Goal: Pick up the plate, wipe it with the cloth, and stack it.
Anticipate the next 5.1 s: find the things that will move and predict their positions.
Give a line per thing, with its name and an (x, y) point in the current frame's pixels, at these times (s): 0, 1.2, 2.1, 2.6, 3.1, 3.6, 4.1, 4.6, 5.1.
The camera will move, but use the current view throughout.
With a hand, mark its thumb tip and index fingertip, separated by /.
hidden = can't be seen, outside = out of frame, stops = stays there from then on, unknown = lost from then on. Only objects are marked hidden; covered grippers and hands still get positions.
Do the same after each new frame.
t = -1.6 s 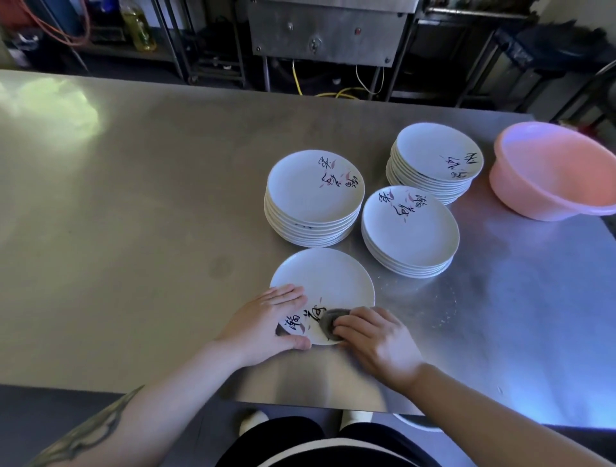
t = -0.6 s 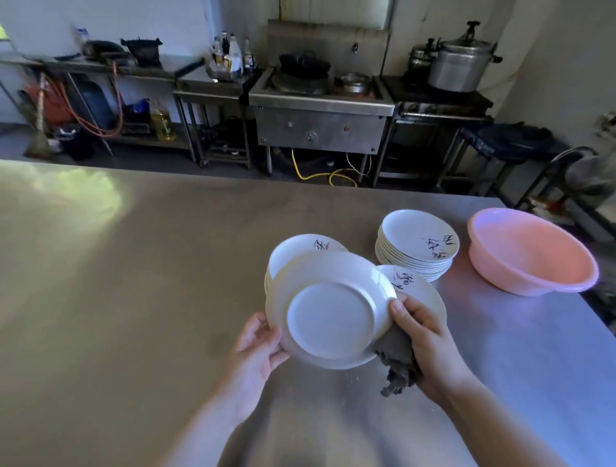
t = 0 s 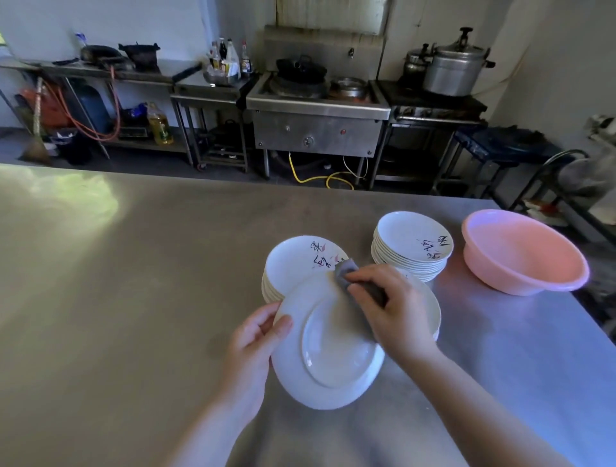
white plate with calligraphy: (329, 340) (319, 255) (336, 309) (345, 223) (381, 104) (393, 133) (392, 196) (415, 271) (405, 295)
gray cloth: (358, 285) (352, 313) (324, 244) (387, 191) (368, 108) (357, 139) (464, 148) (509, 339) (496, 349)
left hand: (291, 321)/(296, 305) (280, 269)/(285, 267) (302, 289)/(307, 274) (283, 209)/(292, 194) (299, 81)/(317, 62) (320, 128)/(336, 112) (336, 179)/(347, 168) (403, 271)/(404, 260) (417, 321)/(419, 320)
right hand: (352, 286)/(347, 282) (344, 304)/(343, 295) (323, 253)/(316, 244) (382, 203)/(380, 185) (390, 129)/(375, 105) (385, 147)/(363, 140) (456, 166)/(460, 144) (500, 319)/(508, 304) (483, 332)/(491, 319)

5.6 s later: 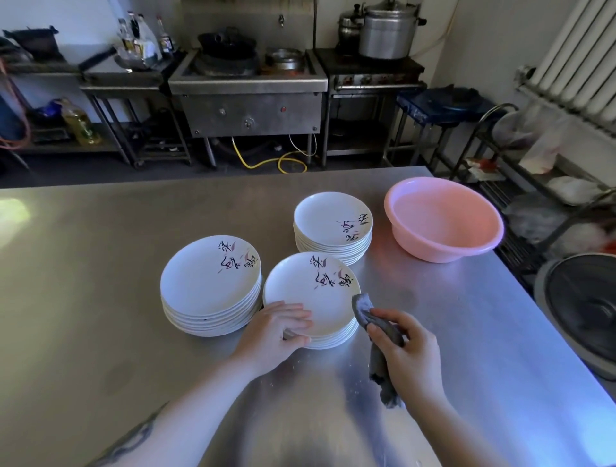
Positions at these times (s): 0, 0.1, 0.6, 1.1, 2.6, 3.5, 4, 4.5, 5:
white plate with calligraphy: (333, 220) (333, 220) (333, 220) (334, 217) (204, 418) (196, 435) (193, 435) (198, 432) (213, 421)
gray cloth: (379, 345) (379, 344) (392, 319) (394, 274) (294, 416) (223, 397) (221, 409) (206, 375) (224, 370)
left hand: (311, 334)/(316, 318) (312, 334)/(316, 318) (306, 259)/(310, 249) (311, 222)/(299, 229) (157, 439)/(149, 414) outside/(156, 389) outside/(149, 391) outside/(191, 394) outside/(208, 392)
right hand: (370, 330)/(370, 316) (369, 329)/(369, 316) (379, 305)/(381, 290) (382, 271)/(388, 251) (287, 398)/(285, 383) (224, 428)/(221, 423) (236, 435)/(219, 427) (225, 396)/(209, 389) (241, 381)/(228, 381)

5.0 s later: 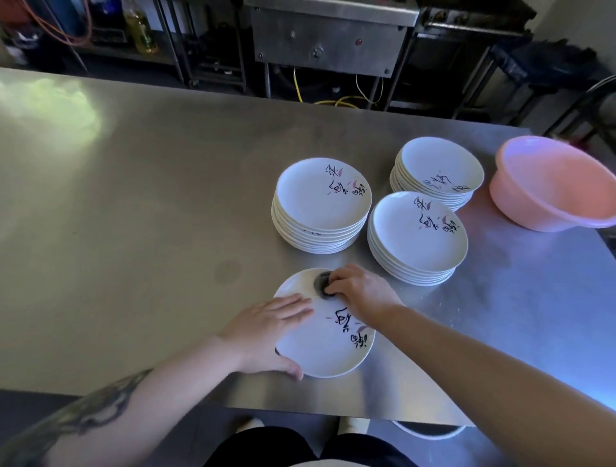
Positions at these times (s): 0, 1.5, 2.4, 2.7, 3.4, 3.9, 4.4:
white plate with calligraphy: (323, 323) (322, 304) (353, 190) (347, 206) (369, 172) (395, 192) (393, 206)
gray cloth: (324, 284) (331, 333) (451, 250) (442, 250) (370, 197) (435, 106) (404, 150)
left hand: (310, 370)/(317, 298) (322, 358)/(309, 308) (300, 227)/(301, 212) (292, 208)/(297, 195) (306, 183)/(323, 181) (364, 184)/(367, 183) (367, 194)/(368, 193)
right hand: (339, 297)/(328, 295) (334, 353)/(334, 345) (436, 177)/(413, 184) (446, 182)/(421, 190) (382, 208)/(372, 208) (415, 109)/(407, 98) (384, 126)/(373, 118)

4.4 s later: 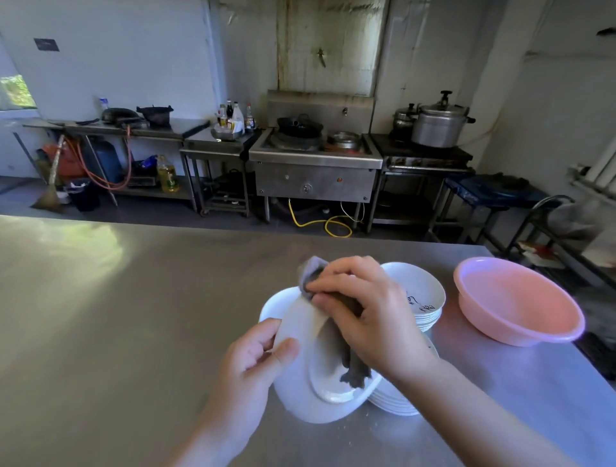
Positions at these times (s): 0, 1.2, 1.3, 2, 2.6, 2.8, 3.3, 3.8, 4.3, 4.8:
white plate with calligraphy: (327, 354) (327, 305) (333, 317) (357, 345) (379, 361) (380, 331) (408, 342) (407, 357) (400, 355) (397, 353)
gray cloth: (335, 308) (404, 303) (395, 296) (428, 346) (433, 392) (441, 381) (462, 393) (515, 390) (508, 384) (500, 390)
left hand: (303, 348)/(312, 341) (289, 318)/(288, 310) (290, 323)/(298, 317) (331, 335)/(333, 342) (377, 355)/(381, 358) (367, 333)/(339, 303) (372, 349)/(358, 320) (388, 387)/(369, 340) (392, 382)/(365, 343) (412, 402)/(373, 339)
right hand: (319, 292)/(311, 286) (389, 273)/(390, 268) (378, 267)/(377, 263) (412, 307)/(412, 281) (417, 360)/(414, 358) (437, 354)/(432, 357) (459, 370)/(455, 367) (505, 361)/(512, 349) (496, 360)/(500, 347) (490, 365)/(491, 355)

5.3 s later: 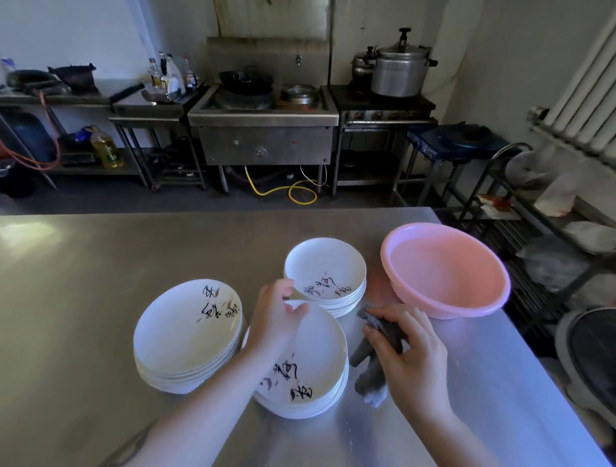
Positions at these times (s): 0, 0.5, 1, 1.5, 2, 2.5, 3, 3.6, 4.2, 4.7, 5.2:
white plate with calligraphy: (325, 269) (325, 269) (324, 264) (402, 414) outside outside outside outside outside outside outside
gray cloth: (374, 355) (382, 317) (406, 347) outside outside outside outside (439, 431) (453, 440) stops
left hand: (305, 303)/(295, 282) (295, 281)/(288, 281) (292, 275)/(284, 263) (345, 415)/(338, 393) outside outside/(406, 444) outside/(406, 446) outside/(449, 460) outside/(464, 465) outside/(445, 439) outside/(439, 438)
right hand: (367, 331)/(368, 316) (376, 301)/(381, 283) (400, 323)/(404, 311) outside outside outside outside (460, 460)/(447, 449) (475, 462)/(459, 451) (480, 461)/(459, 447) (484, 452)/(463, 448)

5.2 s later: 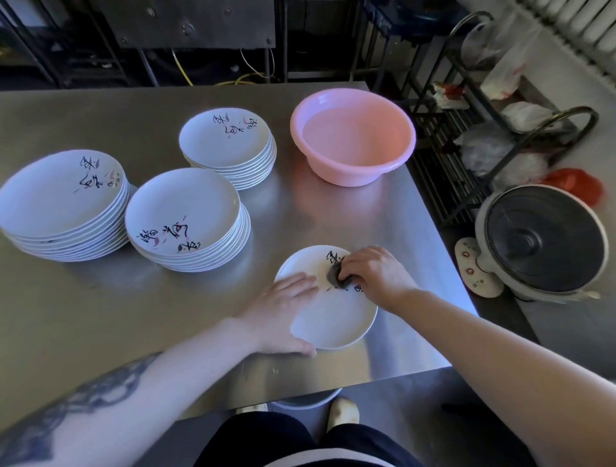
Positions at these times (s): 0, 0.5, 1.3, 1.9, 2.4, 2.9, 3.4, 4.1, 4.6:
white plate with calligraphy: (325, 297) (320, 289) (327, 279) (318, 216) (313, 206) (311, 190) (339, 200) (325, 187) (302, 122)
gray cloth: (339, 275) (327, 317) (330, 311) (407, 241) (405, 211) (294, 187) (400, 155) (394, 153) (311, 190)
left hand: (322, 344)/(322, 274) (338, 337)/(313, 276) (319, 328)/(315, 300) (259, 199)/(262, 186) (247, 217)/(259, 195) (257, 198)/(268, 182) (283, 199)/(296, 186) (267, 186)/(283, 173) (256, 152)/(266, 146)
right hand: (364, 284)/(345, 282) (346, 330)/(330, 326) (344, 316)/(337, 315) (378, 193)/(371, 195) (425, 167)/(401, 167) (307, 206)/(291, 198) (391, 125)/(388, 101) (381, 120)/(379, 100) (298, 193)/(291, 171)

